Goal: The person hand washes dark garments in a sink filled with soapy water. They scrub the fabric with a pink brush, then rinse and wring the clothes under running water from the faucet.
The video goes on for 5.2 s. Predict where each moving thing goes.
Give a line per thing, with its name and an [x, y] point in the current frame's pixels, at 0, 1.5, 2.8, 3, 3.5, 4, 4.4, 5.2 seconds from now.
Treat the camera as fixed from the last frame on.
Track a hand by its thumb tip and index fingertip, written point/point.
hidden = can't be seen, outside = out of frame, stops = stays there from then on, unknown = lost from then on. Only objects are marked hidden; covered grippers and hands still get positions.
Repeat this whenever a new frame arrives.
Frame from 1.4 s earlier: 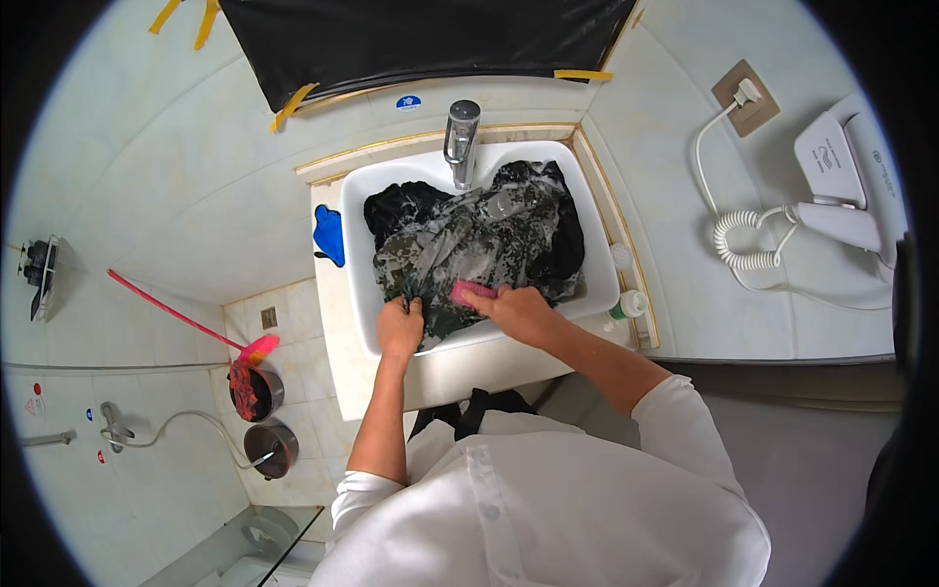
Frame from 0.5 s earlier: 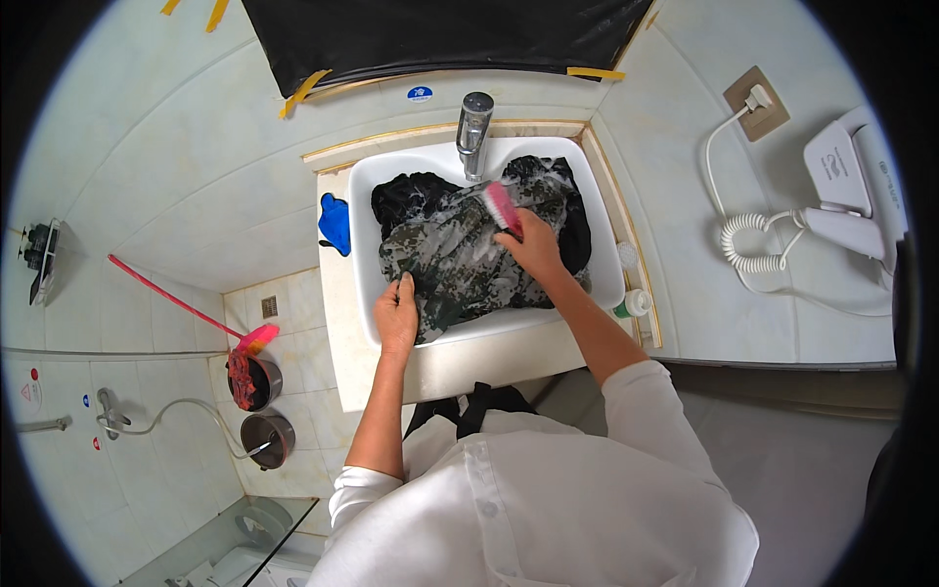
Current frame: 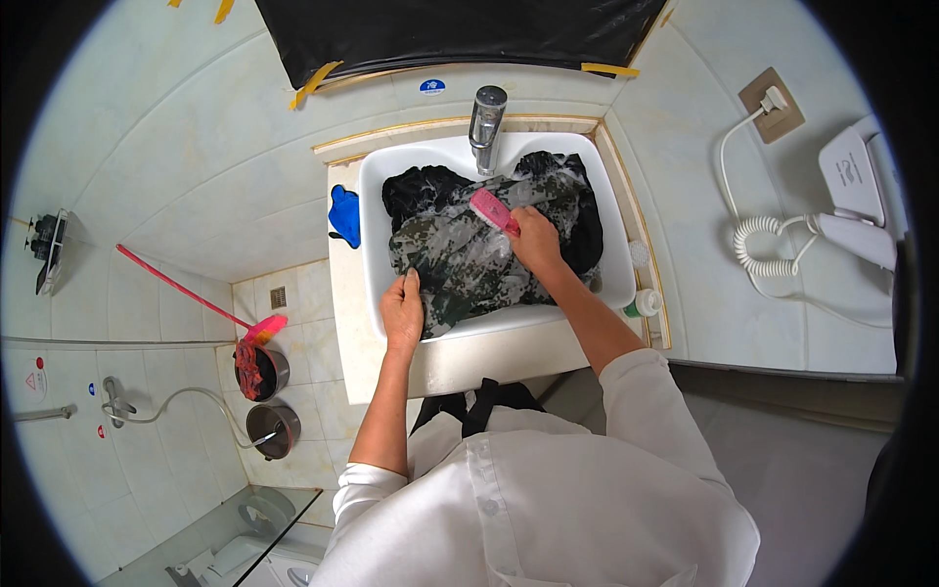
pink scrub brush: [493, 210] [483, 277] [511, 238] [486, 283] [487, 287] [510, 232] [490, 220] [492, 224]
camouflage garment: [472, 255] [483, 239] [479, 245] [482, 240] [484, 239] [482, 245] stops
left hand: [413, 270]/[415, 295] [442, 283]/[429, 291] [436, 289]/[431, 300] [433, 288]/[428, 297] [434, 284]/[428, 295] [437, 298]/[432, 305] [443, 310]/[437, 315] [444, 310]/[436, 316]
right hand: [510, 232]/[514, 221] [511, 282]/[489, 260] [525, 268]/[501, 247] [517, 281]/[489, 265] [516, 290]/[492, 280] [533, 257]/[506, 233] [510, 248]/[481, 218] [512, 248]/[487, 218]

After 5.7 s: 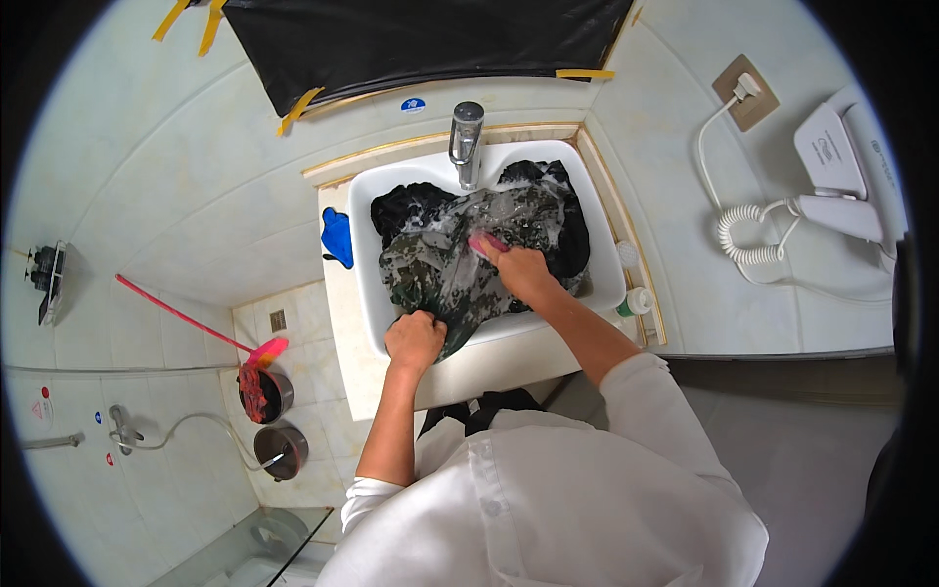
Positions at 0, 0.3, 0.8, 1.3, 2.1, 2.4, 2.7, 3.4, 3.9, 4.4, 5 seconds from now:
pink scrub brush: [486, 244] [498, 249] [484, 245] [494, 227] [490, 223] [509, 223] [490, 229] [499, 231] [490, 233] [559, 180] [511, 230]
left hand: [438, 323]/[431, 329] [438, 325]/[430, 328] [437, 327]/[430, 331] [434, 326]/[427, 331] [428, 317]/[421, 327] [428, 311]/[418, 321] [428, 314]/[418, 316] [426, 310]/[417, 314] [434, 309]/[418, 311] [450, 311]/[435, 283] [448, 333]/[445, 316]
right hand: [509, 269]/[481, 242] [523, 273]/[495, 249] [505, 271]/[474, 246] [499, 245]/[501, 221] [501, 242]/[510, 237] [514, 250]/[522, 246] [504, 252]/[512, 243] [512, 251]/[514, 248] [501, 263]/[511, 254] [532, 208]/[539, 212] [518, 250]/[521, 234]

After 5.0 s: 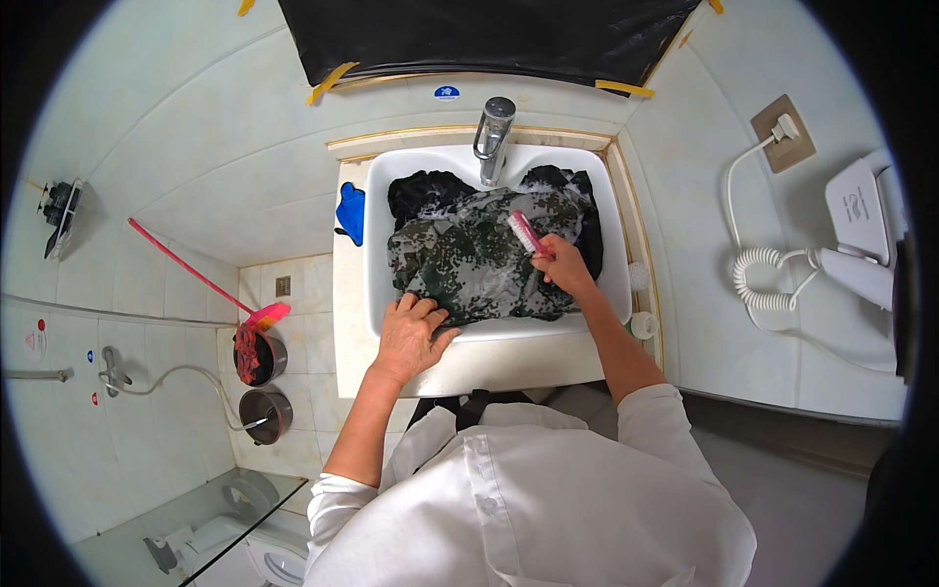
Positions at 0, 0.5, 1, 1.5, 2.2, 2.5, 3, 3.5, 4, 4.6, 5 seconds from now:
pink scrub brush: [527, 233] [508, 238] [475, 267] [506, 237] [485, 253] [498, 247] [519, 243] [516, 227] [496, 226] [552, 211] [624, 167]
camouflage garment: [480, 263] [483, 258] [480, 250] [478, 253] [481, 251] [480, 249] [479, 251] [475, 254] [471, 262] [481, 260] [497, 250]
left hand: [446, 326]/[446, 308] [451, 312]/[447, 281] [454, 317]/[444, 291] [458, 286]/[445, 267] [479, 297]/[456, 247] [478, 301]/[460, 253] [458, 271]/[438, 248] [444, 325]/[432, 314] [442, 344]/[431, 344] [453, 339]/[435, 332] [432, 298]/[424, 295]
right hand: [530, 254]/[536, 239] [519, 270]/[486, 247] [503, 287]/[471, 263] [511, 264]/[501, 236] [501, 278]/[473, 245] [507, 272]/[498, 241] [513, 268]/[535, 261] [523, 261]/[530, 261] [509, 253]/[518, 241] [549, 239]/[554, 235] [594, 187]/[598, 189]

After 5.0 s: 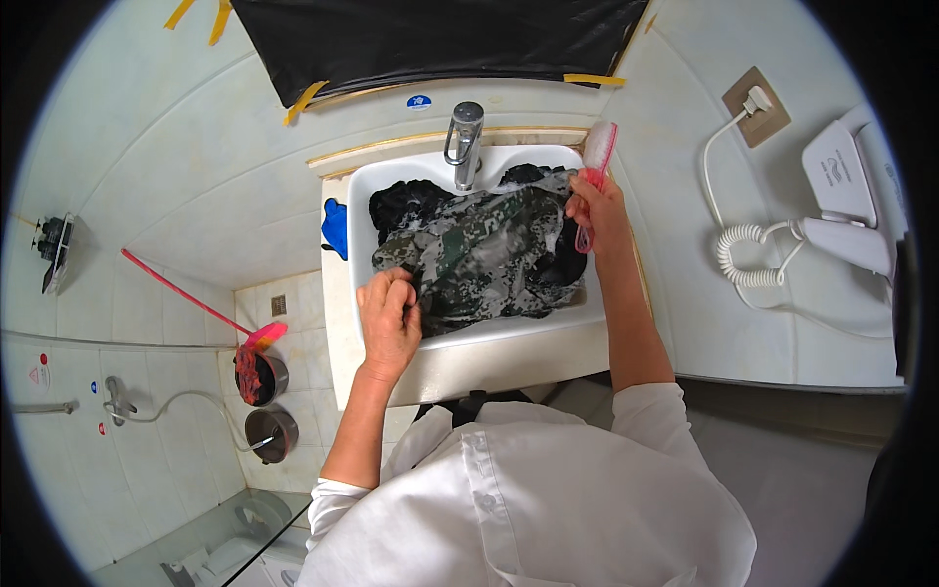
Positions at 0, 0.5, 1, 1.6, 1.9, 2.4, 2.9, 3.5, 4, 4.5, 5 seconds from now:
pink scrub brush: [599, 158] [567, 220] [506, 259] [506, 254] [498, 273] [475, 261] [470, 273] [488, 246] [455, 271] [472, 283] [483, 257]
left hand: [418, 306]/[410, 303] [465, 335]/[448, 329] [481, 322]/[466, 288] [482, 313]/[463, 276] [474, 246]/[457, 242] [440, 260]/[422, 257] [445, 274]/[431, 273] [445, 279]/[431, 274] [439, 282]/[428, 276] [439, 288]/[425, 280] [437, 291]/[424, 284]
right hand: [570, 181]/[575, 183] [568, 249]/[574, 241] [528, 275]/[503, 260] [519, 273]/[505, 248] [513, 293]/[503, 273] [503, 289]/[483, 263] [496, 291]/[474, 262] [497, 279]/[484, 251] [485, 284]/[464, 258] [497, 296]/[476, 273] [498, 285]/[479, 258]

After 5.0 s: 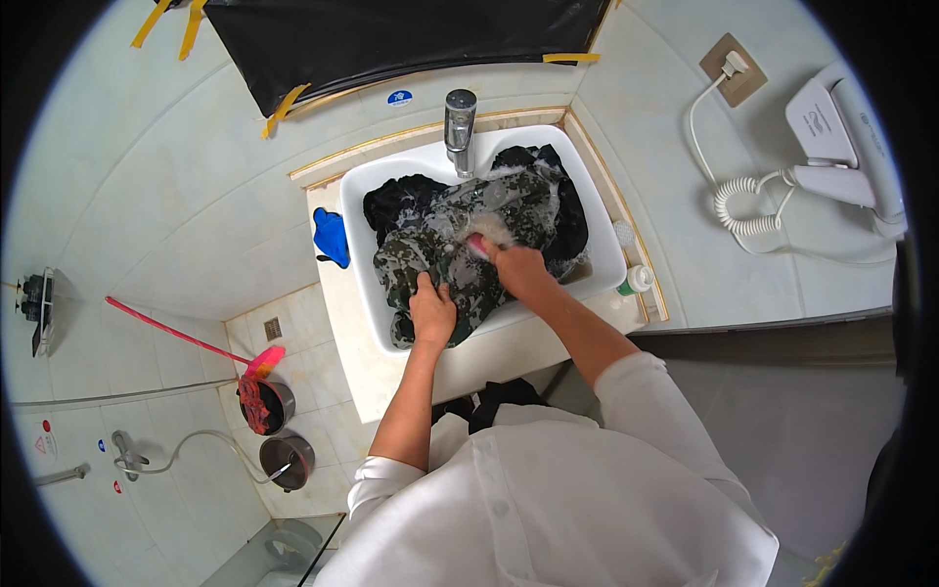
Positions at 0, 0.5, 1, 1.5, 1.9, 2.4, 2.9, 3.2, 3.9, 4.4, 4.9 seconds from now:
pink scrub brush: [483, 245] [476, 241] [454, 264] [477, 281] [502, 239] [509, 191] [536, 202] [538, 201] [500, 240] [512, 232] [505, 252]
left hand: [443, 285]/[429, 280] [440, 285]/[424, 278] [437, 287]/[416, 274] [436, 288]/[417, 277] [440, 279]/[428, 269] [476, 225]/[485, 211] [500, 297]/[466, 239] [451, 313]/[452, 305] [456, 316]/[466, 308] [453, 321]/[463, 314] [467, 313]/[471, 306]
right hand: [502, 270]/[479, 247] [494, 264]/[472, 241] [489, 276]/[460, 254] [509, 283]/[478, 264] [511, 253]/[512, 233] [504, 238]/[506, 206] [534, 237]/[546, 239] [544, 226]/[558, 222] [516, 255]/[490, 244] [532, 252]/[511, 237] [534, 271]/[505, 258]

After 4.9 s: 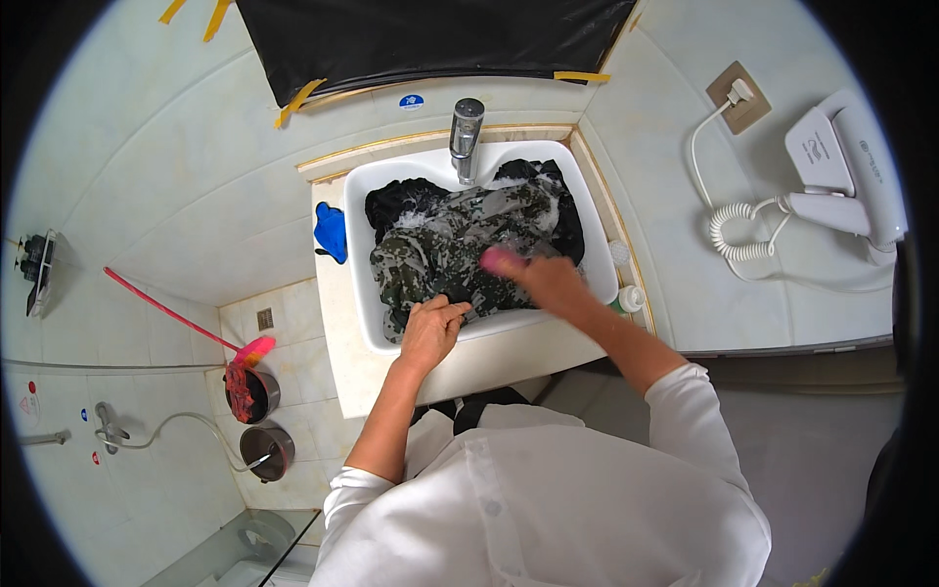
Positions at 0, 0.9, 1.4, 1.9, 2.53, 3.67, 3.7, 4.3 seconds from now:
pink scrub brush: [500, 261] [521, 213] [492, 212] [545, 179] [503, 217] [449, 254] [454, 240] [463, 284]
left hand: [457, 318]/[463, 312] [445, 297]/[433, 290] [440, 309]/[433, 305] [404, 273]/[401, 272] [415, 320]/[418, 301] [433, 319]/[426, 326] stops
right hand: [527, 282]/[500, 268] [520, 240]/[524, 213] [497, 238]/[508, 226] [521, 208]/[525, 211] [500, 249]/[504, 233] [478, 273]/[442, 256] [480, 272]/[444, 254] [489, 289]/[456, 277]

